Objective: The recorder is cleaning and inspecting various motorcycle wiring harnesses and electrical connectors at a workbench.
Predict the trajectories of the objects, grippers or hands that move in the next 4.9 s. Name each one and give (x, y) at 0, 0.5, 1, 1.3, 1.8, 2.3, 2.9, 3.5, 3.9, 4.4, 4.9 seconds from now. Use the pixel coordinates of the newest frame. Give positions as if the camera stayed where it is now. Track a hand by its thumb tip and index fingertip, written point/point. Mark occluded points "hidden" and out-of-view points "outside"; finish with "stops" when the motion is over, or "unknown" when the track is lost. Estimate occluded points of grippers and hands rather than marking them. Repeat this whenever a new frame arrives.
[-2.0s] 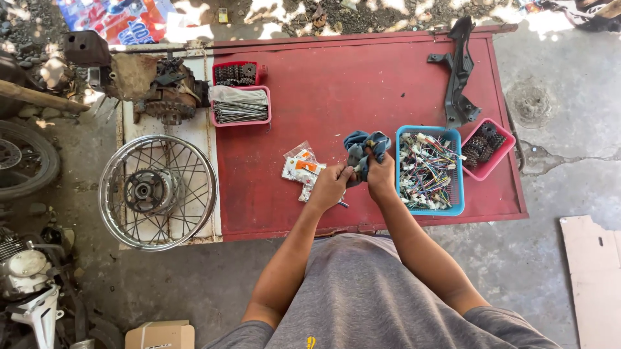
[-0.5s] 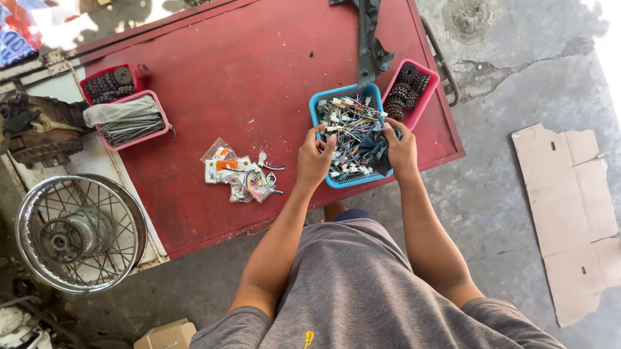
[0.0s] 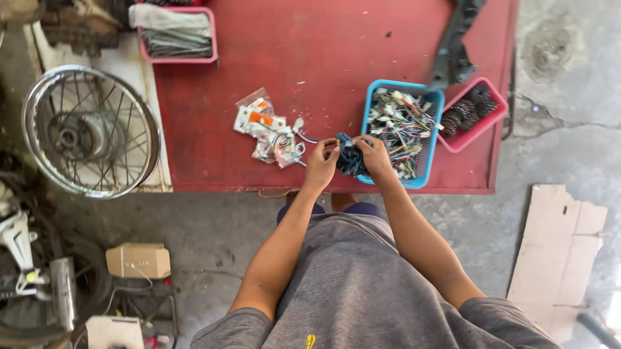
blue cleaning rag: (350, 157) (321, 172) (322, 174) (317, 171) (312, 162) (353, 128) (337, 119) (328, 131) (324, 130) (324, 127) (333, 100)
white connector with red and black wires: hidden hidden hidden hidden (295, 129) (306, 126) (299, 109) (303, 98) (283, 95) (313, 109) (261, 79)
white connector with multicolored wires: (304, 135) (304, 135) (304, 132) (305, 131) (305, 129) (318, 136) (320, 109) (318, 101) (313, 107) (314, 118) (308, 81)
left hand: (339, 150)/(338, 143) (300, 160)/(300, 158) (295, 162)/(295, 157) (301, 159)/(297, 160) (307, 135)/(307, 134) (322, 132)/(320, 131) (316, 120)/(314, 111) (318, 114)/(315, 115) (298, 106)/(297, 94) (315, 123)/(310, 120) (291, 93)/(287, 92)
right hand: (354, 140)/(350, 142) (321, 160)/(322, 156) (320, 166)/(323, 162) (317, 159)/(321, 158) (306, 145)/(309, 144) (366, 109)/(361, 98) (340, 112)/(345, 78) (314, 111)/(314, 105) (310, 117)/(315, 118) (314, 127)/(316, 124) (354, 78)/(347, 69)

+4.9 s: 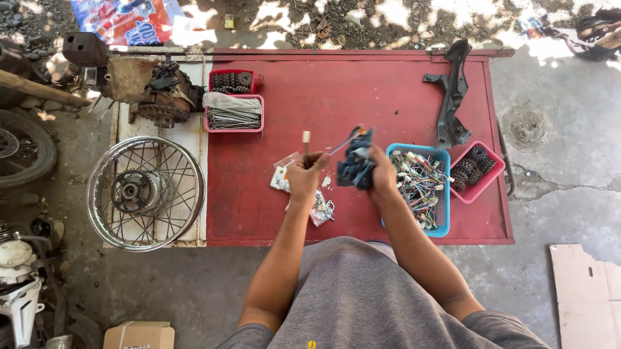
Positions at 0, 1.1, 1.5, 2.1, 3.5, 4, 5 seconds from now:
blue cleaning rag: (356, 162) (346, 168) (349, 165) (337, 181) (348, 174) (351, 179) (364, 162)
white connector with red and black wires: (306, 146) (323, 164) (330, 162) (327, 151) (342, 153) (337, 153) (345, 156)
white connector with multicolored wires: (339, 148) (335, 161) (340, 157) (336, 142) (358, 146) (354, 151) (363, 151)
left hand: (328, 155)/(323, 156) (334, 173)/(335, 169) (333, 171)/(335, 171) (328, 161)/(330, 163) (343, 167)/(346, 167) (344, 166)/(335, 150) (352, 170)/(348, 156)
right hand: (371, 146)/(365, 141) (347, 163)/(344, 162) (351, 156)/(348, 156) (335, 164)/(333, 157) (351, 153)/(348, 159) (343, 158)/(343, 160) (369, 143)/(368, 149)

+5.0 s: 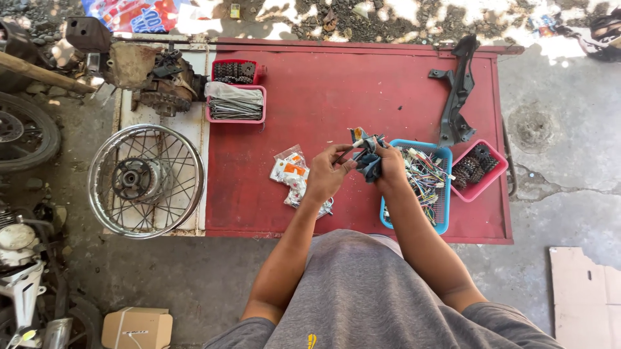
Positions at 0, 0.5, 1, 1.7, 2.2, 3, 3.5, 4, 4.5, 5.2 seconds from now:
blue cleaning rag: (368, 156) (369, 148) (355, 166) (355, 164) (357, 166) (363, 157) (350, 172) (362, 153) (360, 168) (363, 166)
white connector with red and black wires: (349, 148) (340, 145) (339, 142) (345, 147) (340, 146) (321, 135) (331, 139) (344, 152) stops
white connector with multicolored wires: (368, 144) (357, 152) (367, 136) (369, 144) (369, 143) (345, 144) (337, 143) (342, 175) (350, 158) (354, 156)
left hand: (355, 164)/(352, 149) (352, 162)/(348, 152) (352, 157)/(347, 152) (353, 163)/(349, 158) (353, 163)/(344, 146) (337, 143)/(334, 142) (345, 148)/(342, 148) (354, 159)/(352, 166) (347, 161)/(348, 165) (347, 159)/(348, 162)
right hand: (373, 137)/(373, 143) (375, 129)/(375, 137) (358, 147)/(357, 149) (358, 150)/(357, 153) (357, 151)/(369, 146) (370, 140)/(379, 143) (351, 153)/(358, 155) (370, 137)/(364, 139) (352, 156)/(356, 153) (372, 144)/(367, 136)

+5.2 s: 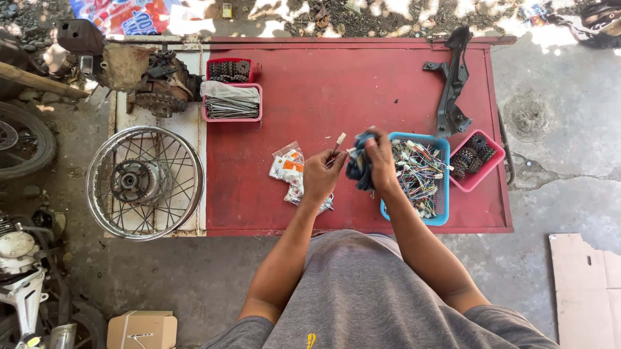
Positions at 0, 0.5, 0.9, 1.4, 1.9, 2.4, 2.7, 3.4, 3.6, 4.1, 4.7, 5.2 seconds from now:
blue cleaning rag: (360, 162) (356, 173) (367, 178) (404, 172) (444, 184) (463, 182) (475, 180) (388, 166) (377, 166) (361, 175) (357, 178) (365, 187)
white connector with red and black wires: (337, 146) (345, 159) (355, 156) (388, 168) (418, 172) (438, 164) (430, 150) (372, 153) (361, 147) (356, 148) (344, 153) (327, 149)
white connector with multicolored wires: (350, 152) (352, 157) (363, 153) (397, 165) (428, 174) (457, 178) hidden hidden hidden hidden hidden hidden
left hand: (344, 155)/(345, 158) (349, 163)/(352, 168) (360, 160)/(362, 164) (390, 173)/(393, 172) (429, 178)/(429, 176) (460, 168)/(442, 158) (425, 154)/(434, 163) (376, 153)/(370, 151) (362, 151)/(358, 150) (358, 159)/(349, 151) (348, 144)/(349, 148) (306, 123)/(310, 128)
right hand: (368, 139)/(363, 131) (368, 147)/(379, 127) (369, 154)/(365, 155) (416, 152)/(412, 141) (433, 181)/(434, 178) (461, 188)/(460, 183) (460, 172)/(464, 165) (396, 146)/(396, 137) (393, 134)/(373, 145) (350, 157)/(352, 155) (345, 162)/(342, 162) (348, 170)/(347, 173)

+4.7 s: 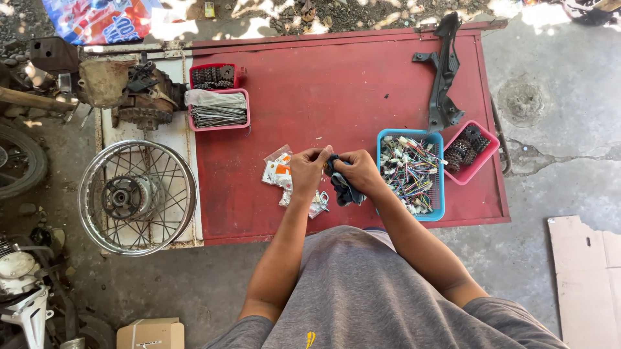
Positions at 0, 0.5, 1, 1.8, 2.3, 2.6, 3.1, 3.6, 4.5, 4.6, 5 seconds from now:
blue cleaning rag: (343, 182) (351, 191) (339, 160) (347, 163) (345, 170) (349, 164) (371, 146) (355, 146) (370, 133) (352, 144) (388, 131)
white connector with red and black wires: (328, 158) (310, 155) (331, 141) (355, 124) (353, 131) (358, 133) (357, 131) (343, 128) (344, 120) (341, 129) (361, 153)
left hand: (331, 149)/(332, 152) (287, 131)/(291, 136) (329, 140)/(325, 139) (342, 147)/(341, 145) (344, 155)/(343, 150) (343, 155)/(342, 151) (346, 149)/(346, 149) (335, 143)/(334, 145) (336, 145)/(336, 146) (344, 150)/(343, 149) (354, 162)/(352, 161)
right hand: (330, 167)/(327, 167) (333, 175)/(333, 178) (346, 137)/(344, 145) (354, 139)/(352, 146) (350, 148)/(345, 151) (357, 142)/(354, 149) (389, 128)/(377, 132) (391, 135)/(367, 130) (390, 120)/(377, 123) (352, 143)/(343, 152) (405, 118)/(398, 124)

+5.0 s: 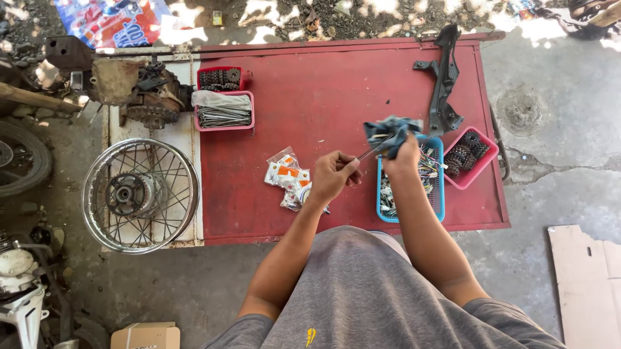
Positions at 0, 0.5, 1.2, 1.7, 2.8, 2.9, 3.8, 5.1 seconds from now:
blue cleaning rag: (391, 135) (376, 138) (365, 144) (403, 141) (341, 155) (346, 154) (350, 179) (376, 198)
white connector with red and black wires: (364, 155) (356, 157) (349, 155) (352, 146) (328, 158) (332, 162) (332, 164) hidden
left hand: (358, 163)/(356, 163) (355, 160)/(353, 161) (349, 153)/(349, 154) (335, 143)/(335, 144) (331, 172)/(333, 158) (336, 172)/(336, 162) (333, 167)/(330, 165) (365, 194)/(367, 189)
right hand: (408, 123)/(401, 128) (384, 128)/(383, 129) (369, 136)/(367, 138) (412, 130)/(409, 135) (339, 155)/(342, 166) (343, 150)/(348, 166) (355, 160)/(353, 173) (373, 179)/(367, 180)

